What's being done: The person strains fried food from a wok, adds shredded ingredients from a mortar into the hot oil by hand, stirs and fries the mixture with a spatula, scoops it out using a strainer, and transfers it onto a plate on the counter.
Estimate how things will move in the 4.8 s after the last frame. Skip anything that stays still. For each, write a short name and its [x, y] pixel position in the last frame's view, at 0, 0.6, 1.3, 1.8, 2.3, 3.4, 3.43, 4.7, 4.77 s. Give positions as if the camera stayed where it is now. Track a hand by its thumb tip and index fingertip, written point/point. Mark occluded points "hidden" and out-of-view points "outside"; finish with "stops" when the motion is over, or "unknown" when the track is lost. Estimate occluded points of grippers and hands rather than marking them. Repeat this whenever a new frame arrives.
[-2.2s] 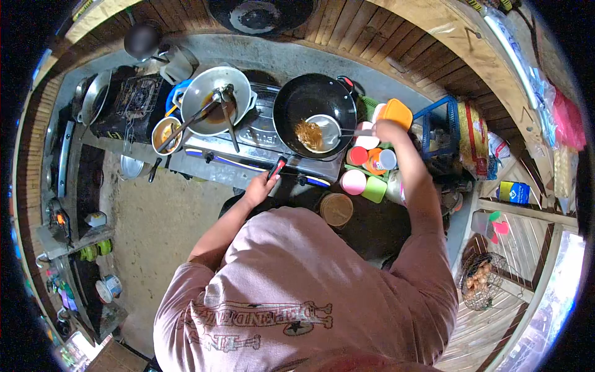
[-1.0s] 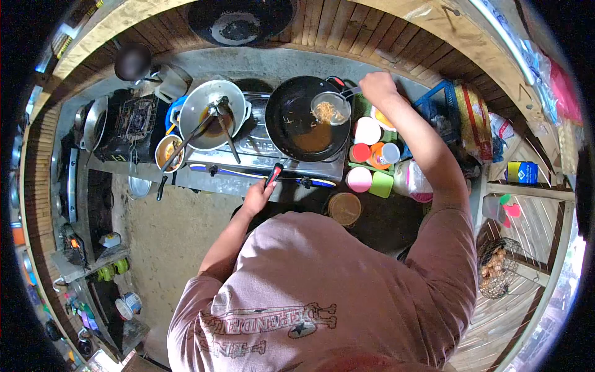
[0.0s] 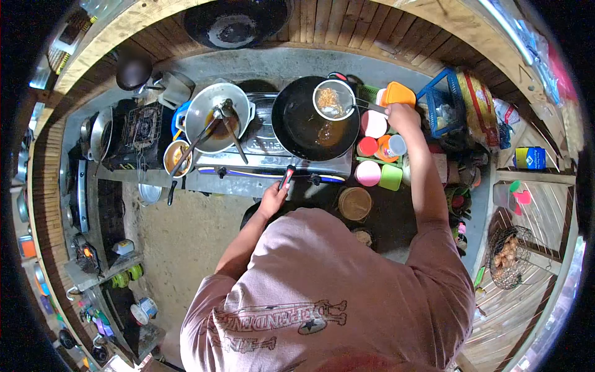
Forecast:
metal mesh strainer: [335, 100] [320, 107] [336, 102] [310, 133] [319, 97] [311, 133] [310, 132] [325, 100] [328, 99]
left hand: [288, 184]/[286, 189] [285, 184]/[282, 189] [285, 185]/[282, 191] [286, 184]/[282, 191] [286, 184]/[283, 192] [286, 184]/[282, 191] [287, 184]/[283, 191] [309, 194]/[310, 195] [309, 195]/[310, 194]
right hand: [389, 108]/[390, 111] [376, 103]/[375, 104] [375, 82]/[376, 82] [367, 130]/[365, 133] [384, 108]/[382, 106] [365, 134]/[365, 137] [365, 136]/[365, 139] [370, 158]/[366, 152] [372, 159]/[368, 151]

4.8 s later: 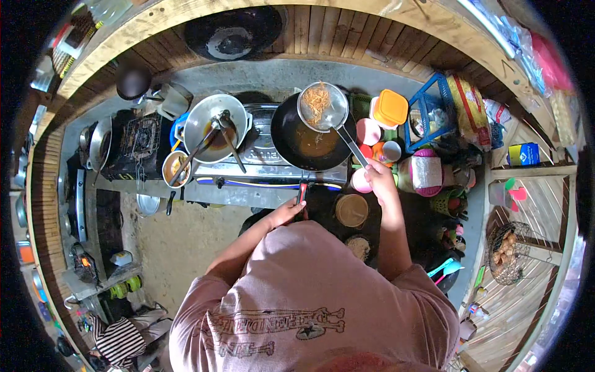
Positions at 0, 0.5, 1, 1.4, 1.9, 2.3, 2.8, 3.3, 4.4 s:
metal mesh strainer: [323, 108] [336, 83] [323, 110] [315, 116] [316, 114] [306, 123] [319, 124] [316, 127] [327, 110]
left hand: [307, 202]/[307, 202] [297, 204]/[299, 201] [254, 206]/[256, 209] [247, 204]/[252, 206] [247, 204]/[251, 205] [249, 204]/[253, 205] [258, 202]/[262, 202] [289, 208]/[292, 204] [300, 206]/[300, 205]
right hand: [366, 164]/[362, 157] [367, 164]/[367, 152] [335, 177]/[332, 177] [324, 179]/[321, 182] [325, 178]/[320, 179] [318, 181]/[313, 184] [332, 179]/[330, 184] [342, 179]/[337, 183] [348, 179]/[345, 181]

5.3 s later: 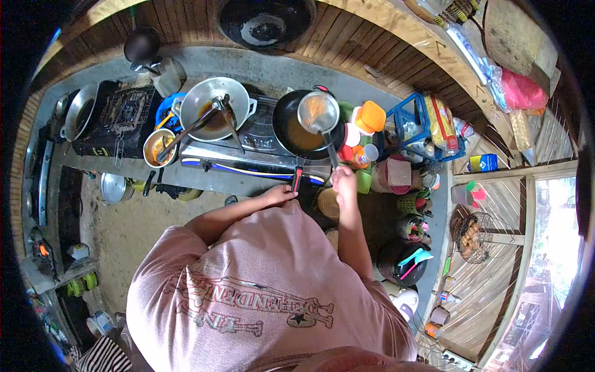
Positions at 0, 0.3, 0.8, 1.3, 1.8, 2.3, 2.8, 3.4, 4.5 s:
metal mesh strainer: [319, 113] [333, 97] [328, 102] [329, 107] [324, 113] [332, 108] stops
right hand: [340, 163]/[337, 165] [351, 160]/[348, 161] [346, 159]/[343, 161] [345, 162]/[341, 165] [344, 165]/[341, 167] [349, 163]/[345, 167] stops

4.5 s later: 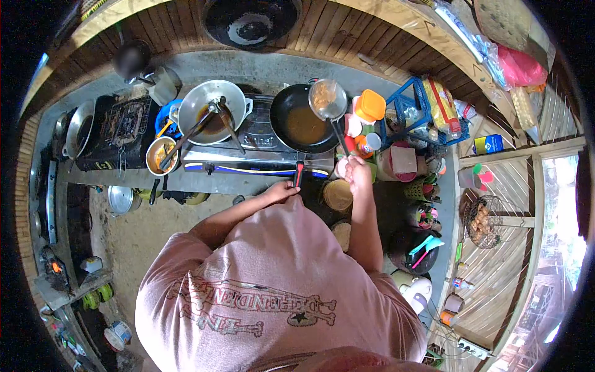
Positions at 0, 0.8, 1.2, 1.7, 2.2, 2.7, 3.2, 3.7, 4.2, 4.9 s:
metal mesh strainer: [328, 100] [344, 67] [329, 86] [325, 92] [319, 105] [314, 115] [306, 111] [222, 99] stops
metal spatula: [229, 124] [229, 124] [229, 124] [229, 124] [229, 124] [229, 124] [221, 118] [177, 120] [188, 119] [280, 121]
left hand: [299, 187]/[296, 190] [299, 187]/[296, 190] [300, 187]/[295, 191] [300, 187]/[296, 191] [299, 186]/[295, 189] [258, 169]/[257, 163] [233, 142]/[235, 151] [189, 155]/[192, 162] [195, 156]/[196, 164] [255, 153]/[249, 155]
right hand: [350, 154]/[347, 156] [370, 140]/[364, 141] [357, 147]/[352, 150] [352, 147]/[348, 148] [345, 156]/[342, 156] [341, 164]/[336, 166] [327, 163]/[323, 164] [250, 136]/[247, 141] [241, 131]/[242, 136] [278, 167]/[281, 170]

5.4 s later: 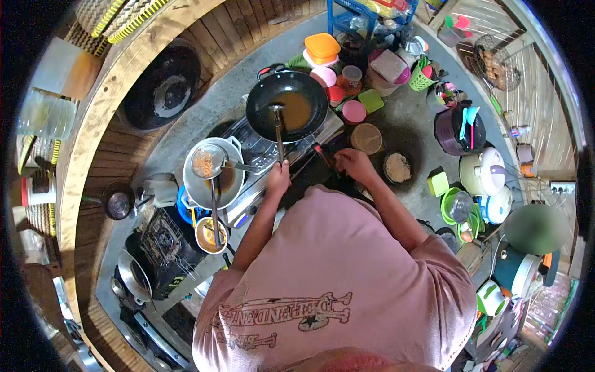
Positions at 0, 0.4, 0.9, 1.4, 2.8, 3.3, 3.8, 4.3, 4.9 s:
metal spatula: [278, 130] [281, 128] [283, 117] stops
brown bowl of white shredded ingredients: [397, 167] [397, 167] [397, 167] [397, 167] [408, 166] [360, 186] [307, 206] [301, 201] [302, 164]
left hand: [287, 159]/[285, 170] [290, 156]/[292, 166] [305, 174]/[302, 178] [344, 193]/[339, 194] [389, 158]/[391, 156] [324, 186]/[332, 178] [271, 210]/[280, 197] [265, 203]/[276, 193] [267, 170]/[276, 159]
right hand: [338, 156]/[337, 157] [350, 154]/[349, 156] [381, 180]/[378, 182] [402, 194]/[400, 196] [429, 171]/[427, 168] [389, 188]/[381, 179] [330, 199]/[327, 197] [318, 209]/[309, 202] [317, 155]/[310, 153]

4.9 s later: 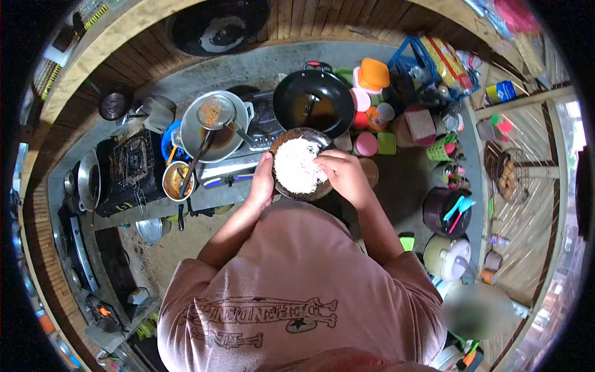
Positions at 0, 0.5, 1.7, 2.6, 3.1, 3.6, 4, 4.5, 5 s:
brown bowl of white shredded ingredients: [302, 165] [302, 136] [291, 148] [287, 157] [290, 160] [300, 159] [299, 157] [296, 149] [291, 129]
left hand: [268, 151]/[281, 147] [268, 137]/[274, 132] [259, 153]/[265, 147] [253, 156]/[262, 149] [256, 159]/[266, 152] [268, 158]/[277, 151] [266, 156]/[275, 150] [264, 151]/[273, 144] [261, 136]/[267, 129]
right hand: [322, 164]/[317, 159] [338, 96]/[335, 94] [335, 81]/[329, 77] [320, 177]/[319, 181] [331, 174]/[335, 172] [313, 169]/[307, 161] [309, 164]/[303, 160] [307, 151]/[300, 148] [303, 89]/[299, 86]

